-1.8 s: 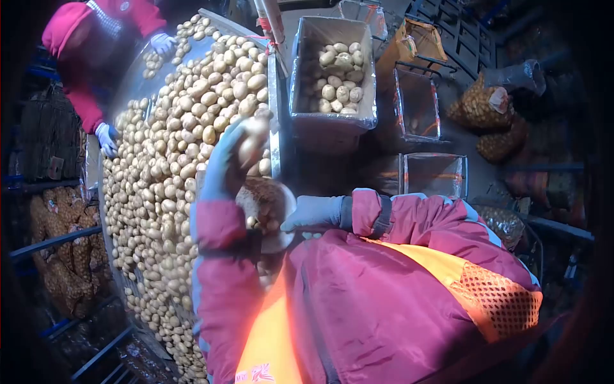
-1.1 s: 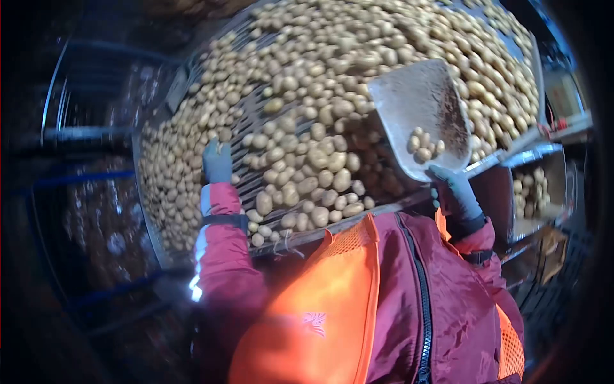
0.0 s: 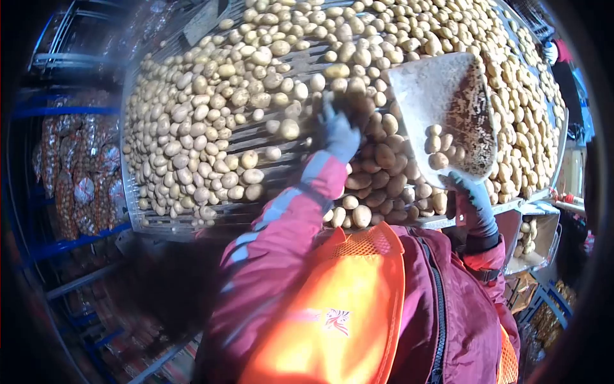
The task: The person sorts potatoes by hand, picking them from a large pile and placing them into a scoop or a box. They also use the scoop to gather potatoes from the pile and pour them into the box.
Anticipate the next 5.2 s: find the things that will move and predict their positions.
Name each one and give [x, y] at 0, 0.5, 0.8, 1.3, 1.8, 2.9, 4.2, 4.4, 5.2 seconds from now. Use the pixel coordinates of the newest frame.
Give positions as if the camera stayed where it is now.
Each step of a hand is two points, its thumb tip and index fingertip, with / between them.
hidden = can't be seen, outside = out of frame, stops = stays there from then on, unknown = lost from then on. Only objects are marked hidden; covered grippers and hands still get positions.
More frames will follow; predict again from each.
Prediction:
metal scoop: [445, 115] [462, 106] [451, 101] [439, 123] [437, 129] [432, 129] [398, 128] [402, 128] [416, 121]
left hand: [364, 121]/[340, 96] [272, 91]/[253, 85] [339, 132]/[333, 114] [310, 94]/[304, 91] [314, 80]/[319, 74] [322, 104]/[315, 98] [298, 173]/[283, 154] [249, 176]/[225, 168] [315, 180]/[306, 163]
right hand: [457, 175]/[443, 174] [473, 173]/[462, 163] [461, 169]/[451, 170] [452, 175]/[444, 163] [449, 182]/[444, 164] [444, 186]/[437, 174] [420, 181]/[410, 183] [426, 178]/[414, 181] [439, 174]/[425, 179]

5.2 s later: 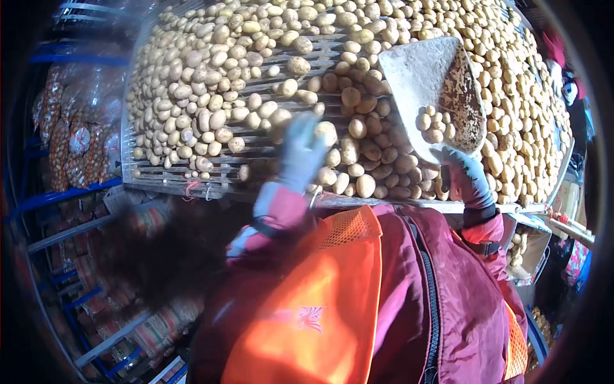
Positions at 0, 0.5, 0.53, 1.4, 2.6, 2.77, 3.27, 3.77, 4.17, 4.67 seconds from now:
metal scoop: [434, 96] [425, 113] [423, 113] [415, 110] [441, 121] [447, 123] [475, 131] [497, 155] [507, 179] [527, 195]
large oval potato: [325, 133] [325, 133] [325, 133] [325, 133] [325, 133] [362, 155] [359, 169] [470, 141] [536, 203] [506, 309]
rough round potato: hidden hidden hidden hidden hidden hidden [368, 132] [486, 124] [549, 198] [510, 311]
left hand: [325, 137]/[318, 119] [301, 123]/[307, 114] [302, 124]/[307, 113] [317, 134]/[305, 111] [353, 157]/[344, 129] [351, 162]/[346, 138] [367, 138]/[366, 136] [468, 108]/[467, 113] [539, 182]/[533, 185] [530, 263]/[531, 259]
right hand: [450, 150]/[435, 154] [442, 162]/[431, 167] [443, 164]/[431, 165] [433, 160]/[424, 165] [453, 175]/[443, 174] [459, 179]/[447, 177] [476, 183]/[472, 189] [489, 197]/[483, 200] [492, 204]/[485, 208] [494, 231]/[498, 224]

